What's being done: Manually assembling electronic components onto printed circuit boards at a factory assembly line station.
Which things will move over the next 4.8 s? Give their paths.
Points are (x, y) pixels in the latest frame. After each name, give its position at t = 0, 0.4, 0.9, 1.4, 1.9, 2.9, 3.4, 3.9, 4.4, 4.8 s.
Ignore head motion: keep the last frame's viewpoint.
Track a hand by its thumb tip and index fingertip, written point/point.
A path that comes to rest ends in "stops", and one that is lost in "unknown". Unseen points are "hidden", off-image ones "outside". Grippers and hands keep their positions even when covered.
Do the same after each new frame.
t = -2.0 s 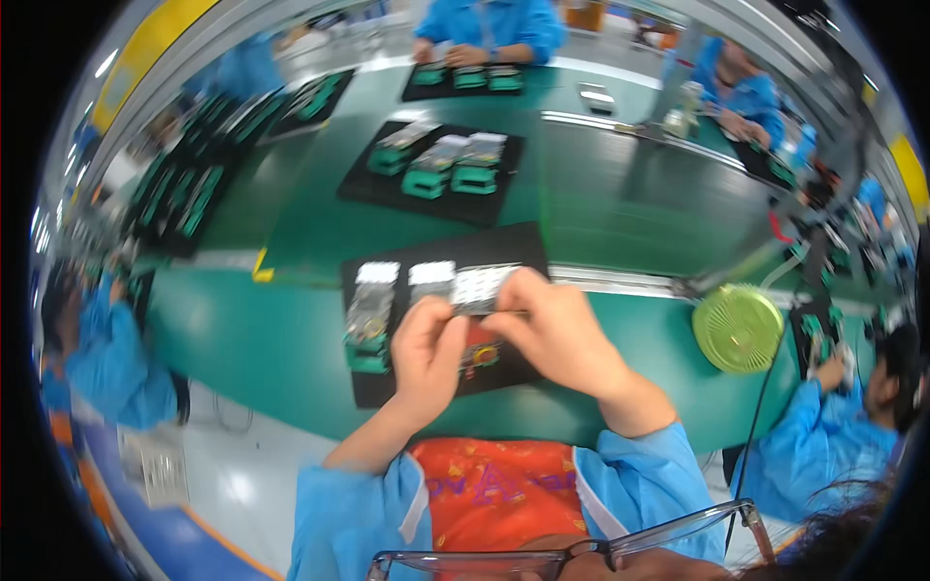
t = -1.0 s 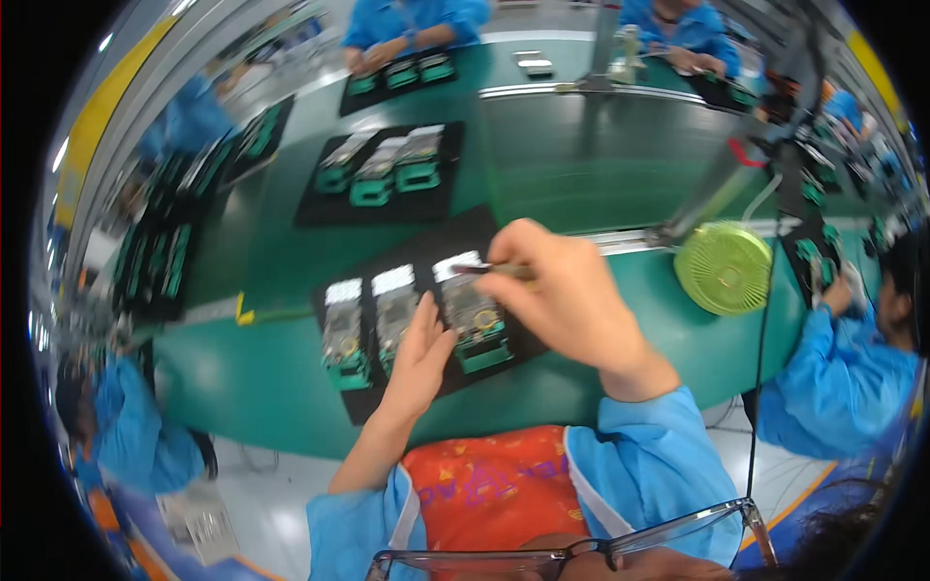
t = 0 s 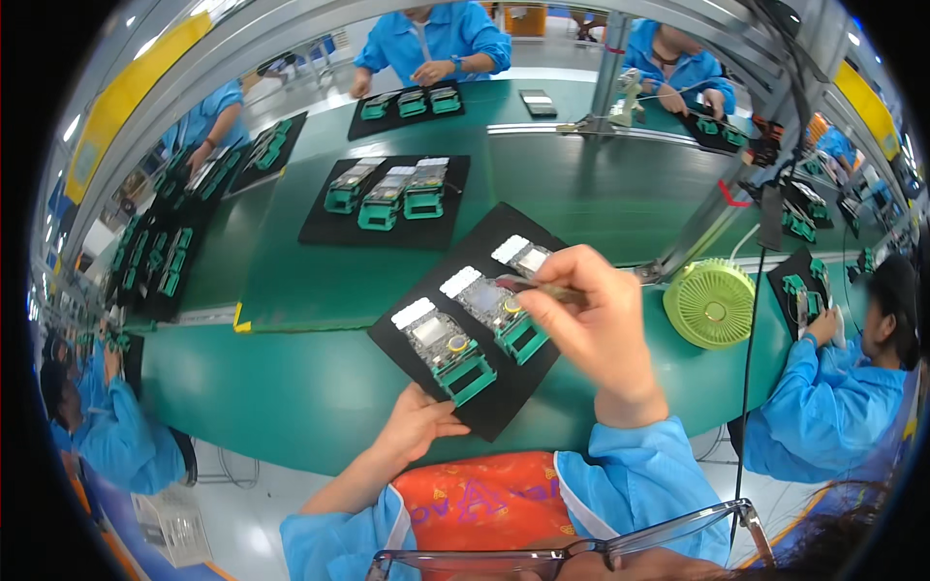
metal tweezers: (541, 288) (517, 304) (524, 301) (502, 297) (502, 292) (439, 336) (411, 343) (433, 302) (437, 329) (428, 365)
black foam tray: (480, 320) (575, 224) (576, 190) stops
black foam tray: (385, 200) (385, 200) (381, 210) (396, 260) (424, 318) (424, 366) stops
circuit board with green frame: (535, 267) (620, 213) (626, 197) stops
circuit board with green frame: (494, 312) (579, 228) (574, 190) stops
circuit board with green frame: (442, 349) (529, 235) (527, 183) stops
circuit board with green frame: (352, 184) (352, 184) (342, 198) (350, 249) (382, 296) (391, 363) (376, 362) (373, 348) (382, 357) (409, 357)
circuit board with green frame: (385, 196) (385, 196) (381, 199) (397, 250) (433, 300) (427, 367) stops
circuit board with green frame: (426, 187) (426, 187) (421, 186) (440, 238) (476, 296) (464, 332) stops
left hand: (453, 404)/(449, 380) (527, 286)/(524, 283) (447, 258)/(422, 237) (473, 309)/(442, 292) (410, 355)/(408, 352) (383, 365)/(381, 342) (365, 366)/(369, 345) (353, 347)/(360, 331) (367, 362)/(375, 357) (390, 378)/(392, 370)
right hand: (520, 297)/(540, 280) (508, 315)/(527, 294) (506, 313)/(528, 292) (485, 312)/(505, 293) (486, 302)/(503, 285) (427, 355)/(441, 347) (399, 353)/(406, 352) (418, 307)/(414, 309) (412, 344)/(408, 344) (403, 375)/(403, 372)

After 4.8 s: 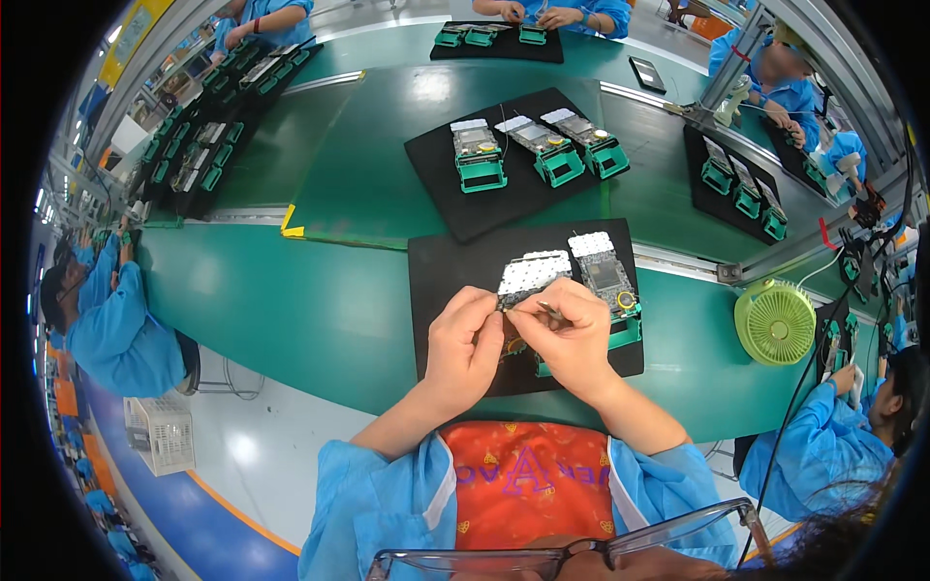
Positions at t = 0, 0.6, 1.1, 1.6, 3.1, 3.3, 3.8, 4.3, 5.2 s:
metal tweezers: (549, 312) (554, 317) (549, 315) (554, 331) (602, 277) (605, 277) (606, 271) (612, 274) (602, 267)
circuit board with green frame: (523, 298) (528, 300) (527, 304) (531, 319) (445, 301) stops
circuit board with green frame: (606, 283) (606, 283) (606, 283) (606, 283) (606, 283) (606, 283) (606, 283) (606, 283) (579, 293)
left hand: (495, 318)/(500, 309) (501, 321)/(507, 310) (494, 316)/(499, 306) (513, 328)/(510, 327) (525, 346)/(529, 345) (498, 431)/(504, 433) (491, 430)/(492, 419) (487, 388)/(487, 376) (561, 435)/(555, 436)
right hand: (515, 318)/(518, 314) (520, 318)/(523, 316) (533, 324)/(549, 312) (536, 334)/(554, 330) (603, 290)/(607, 296) (602, 290)/(608, 295) (601, 283)/(608, 288) (606, 287)/(615, 292) (597, 279)/(600, 283)

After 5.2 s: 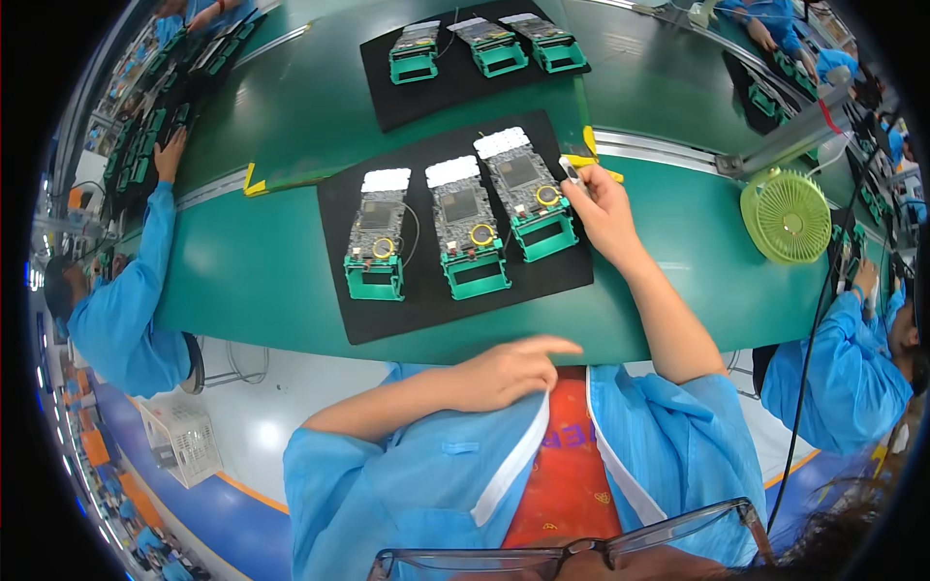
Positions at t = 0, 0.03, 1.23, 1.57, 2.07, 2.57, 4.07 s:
metal tweezers: (571, 173) (576, 175) (567, 168) (587, 170) (547, 241) (517, 237) (506, 238)
circuit board with green frame: (465, 225) (465, 225) (465, 225) (470, 222) (452, 233) (445, 227) (488, 217)
circuit board with green frame: (525, 192) (529, 194) (519, 184) (540, 174) (506, 147) stops
left hand: (535, 379)/(529, 380) (545, 387)/(538, 389) (456, 228)/(442, 189) (464, 227)/(427, 180) (445, 262)/(439, 223) (438, 239)/(437, 216) (466, 251)/(472, 237)
right hand: (567, 187)/(572, 192) (569, 187)/(574, 192) (553, 187)/(564, 181) (572, 183)/(582, 180) (525, 266)/(531, 259) (508, 259)/(502, 246) (487, 244)/(491, 240)

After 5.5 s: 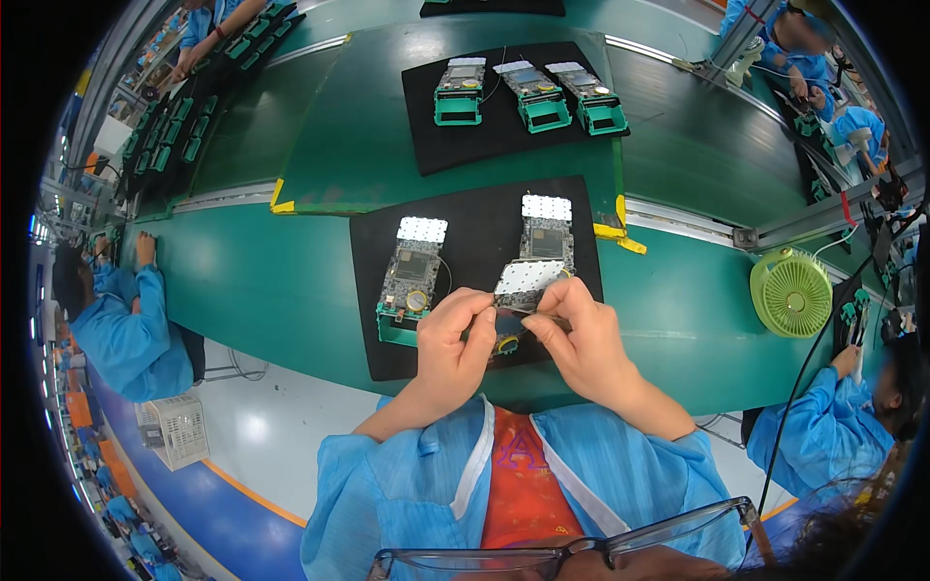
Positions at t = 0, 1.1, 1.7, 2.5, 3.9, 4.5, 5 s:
metal tweezers: (543, 315) (578, 260) (569, 255) (567, 308) (567, 315) (568, 318) (588, 318)
circuit board with green frame: (523, 301) (471, 261) stops
circuit board with green frame: (548, 237) (546, 259) (544, 318) (563, 295) (569, 299) (571, 300) (571, 308)
left hand: (488, 314)/(493, 306) (459, 269)/(430, 221) (512, 315)/(519, 297) (527, 310)/(530, 298) (532, 317)/(539, 306) (534, 314)/(536, 309) (540, 315)/(540, 313)
right hand: (531, 320)/(553, 309) (560, 277)/(581, 232) (561, 271)/(566, 274) (552, 311)/(559, 307) (557, 318)/(562, 311) (558, 320)/(568, 308) (573, 321)/(596, 314)

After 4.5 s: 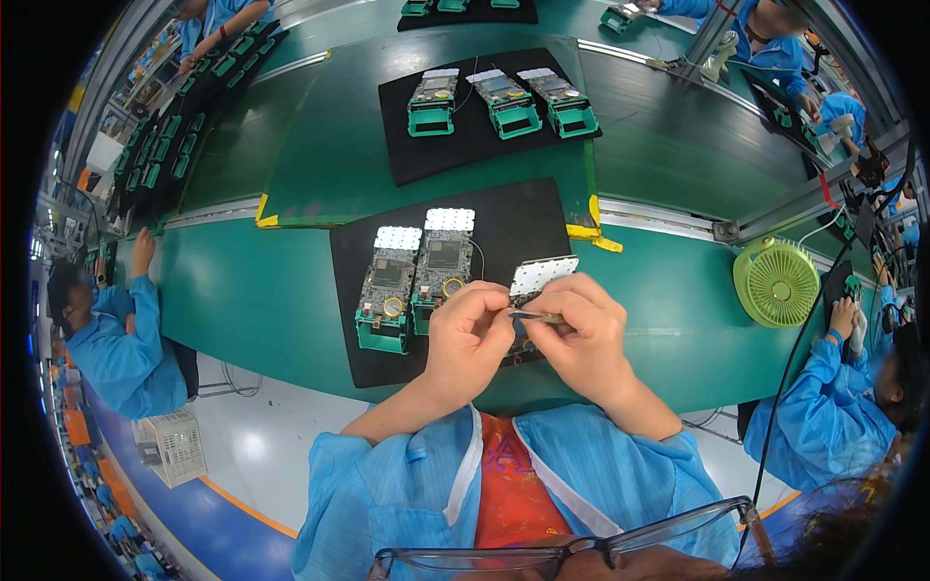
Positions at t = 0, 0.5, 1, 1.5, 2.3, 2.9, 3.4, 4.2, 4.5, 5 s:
metal tweezers: (538, 315) (561, 315) (580, 319) (583, 324) (584, 308) (585, 297) (541, 367) (693, 257) (730, 222) (495, 153)
black foam tray: (456, 283) (456, 283) (456, 283) (456, 283) (456, 283) (456, 283) (499, 276) (654, 188) (705, 158) (722, 135)
circuit board with green frame: (388, 286) (388, 286) (388, 286) (388, 286) (388, 286) (388, 286) (442, 289) (655, 188) (709, 152) (713, 124)
circuit board with green frame: (443, 266) (443, 266) (443, 266) (443, 266) (443, 266) (443, 266) (497, 260) (675, 163) (725, 147) (739, 132)
circuit board with green frame: (538, 296) (540, 305) (555, 307) (551, 312) (554, 315) (517, 280) (569, 257) (707, 156) (748, 156) (766, 155)
left hand: (506, 314)/(507, 309) (511, 314)/(511, 312) (538, 317)/(525, 319) (535, 324)/(525, 318) (536, 325)/(525, 323) (456, 280)/(415, 230) (383, 327)/(364, 295) (540, 344)/(552, 328) (541, 346)/(553, 331) (543, 352)/(555, 336)
right hand: (529, 318)/(537, 306) (545, 320)/(568, 311) (568, 321)/(584, 318) (561, 324)/(580, 319) (558, 327)/(575, 326) (567, 303)/(588, 303) (531, 382)/(542, 386) (668, 258)/(666, 249) (714, 206)/(714, 197) (495, 182)/(505, 142)

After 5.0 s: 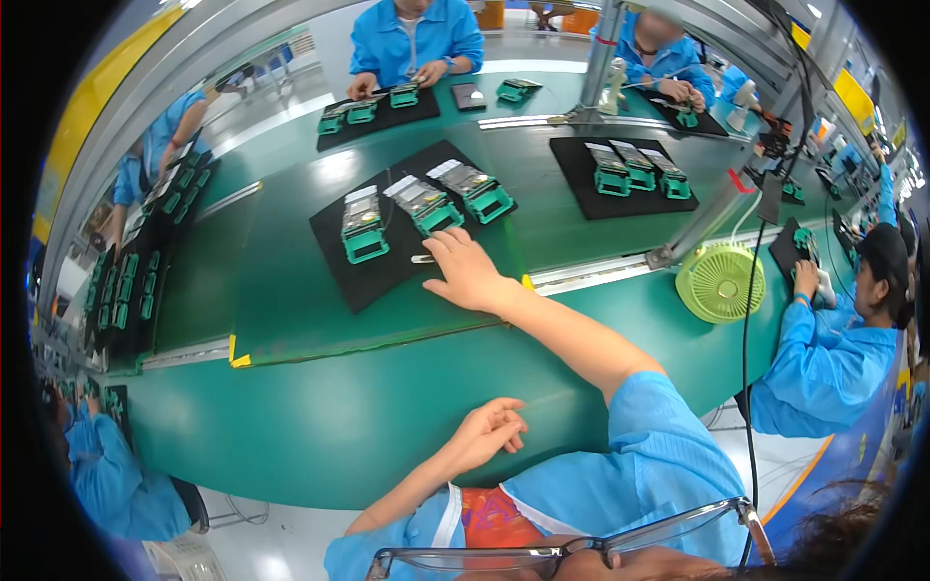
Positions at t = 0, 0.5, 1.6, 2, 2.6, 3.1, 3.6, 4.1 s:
metal tweezers: (424, 259) (435, 302) (488, 354) (484, 382) (455, 406) (445, 403) hidden hidden
black foam tray: (410, 221) (413, 268) (436, 359) stops
circuit board with green frame: (363, 224) (372, 271) (408, 408) (413, 403) (433, 395) (424, 396) (432, 402) (421, 405)
circuit board with green frame: (424, 205) (431, 247) (448, 347) stops
circuit board with green frame: (474, 190) (486, 225) (510, 331) stops
left hand: (518, 424)/(525, 407) (492, 413)/(493, 389) (386, 409)/(388, 388) (400, 408)/(399, 397) (421, 415)/(421, 406) (406, 414)/(402, 408) (419, 418)/(414, 415) (398, 402)/(395, 406)
right hand: (431, 285)/(430, 245) (440, 332)/(442, 293) (465, 372)/(466, 370) (451, 401)/(449, 400) (436, 407)/(435, 407) (447, 416)/(445, 395) (446, 414)/(460, 401) (452, 398)/(463, 388)

